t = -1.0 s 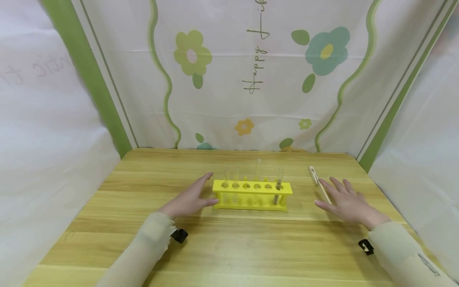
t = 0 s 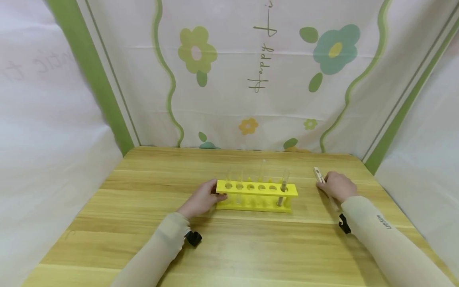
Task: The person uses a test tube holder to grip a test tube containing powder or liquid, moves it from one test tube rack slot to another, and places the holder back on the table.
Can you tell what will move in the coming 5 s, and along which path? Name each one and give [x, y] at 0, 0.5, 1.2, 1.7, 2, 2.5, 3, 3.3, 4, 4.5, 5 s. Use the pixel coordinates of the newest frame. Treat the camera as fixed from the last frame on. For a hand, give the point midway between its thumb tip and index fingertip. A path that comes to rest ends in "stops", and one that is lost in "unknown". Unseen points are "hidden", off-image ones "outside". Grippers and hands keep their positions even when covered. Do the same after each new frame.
wooden test tube holder: [324, 183] [329, 180] [325, 164] [318, 167] [314, 174] [308, 176] [306, 177] [307, 176] [304, 179] [304, 183] [303, 188]
right hand: [323, 188] [333, 186] [327, 166] [319, 174] [315, 180] [312, 181] [309, 180] [310, 180] [307, 183] [307, 186] [306, 191]

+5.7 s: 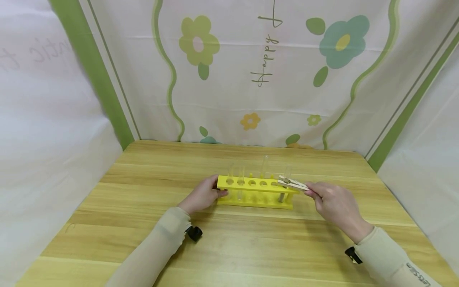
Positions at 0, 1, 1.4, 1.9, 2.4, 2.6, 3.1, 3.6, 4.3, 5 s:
wooden test tube holder: [305, 187] [305, 188] [305, 188] [307, 181] [311, 173] [312, 169] [311, 163] [304, 164] [299, 167] [296, 173]
test tube with gray powder: [285, 184] [285, 184] [286, 184] [287, 179] [291, 170] [292, 166] [291, 160] [284, 162] [280, 165] [277, 170]
right hand: [307, 191] [305, 193] [305, 193] [308, 188] [311, 179] [313, 177] [315, 173] [306, 172] [300, 174] [298, 179]

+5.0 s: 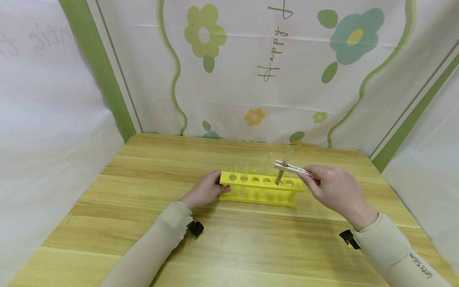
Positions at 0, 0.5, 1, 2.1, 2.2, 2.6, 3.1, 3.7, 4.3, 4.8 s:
wooden test tube holder: [302, 171] [299, 176] [297, 180] [297, 183] [297, 183] [296, 184] [295, 184] [298, 181] [302, 175] [307, 167]
test tube with gray powder: [283, 168] [280, 174] [280, 178] stops
right hand: [304, 178] [300, 183] [298, 187] [298, 189] [297, 189] [296, 188] [297, 187] [300, 185] [304, 178] [308, 169]

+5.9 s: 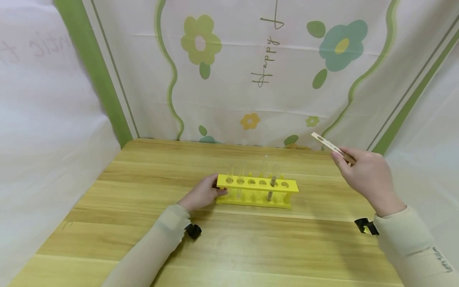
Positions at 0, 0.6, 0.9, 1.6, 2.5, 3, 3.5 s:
wooden test tube holder: [336, 149] [351, 163] [353, 169] hidden [344, 182] stops
right hand: [338, 153] [352, 169] [355, 176] unknown

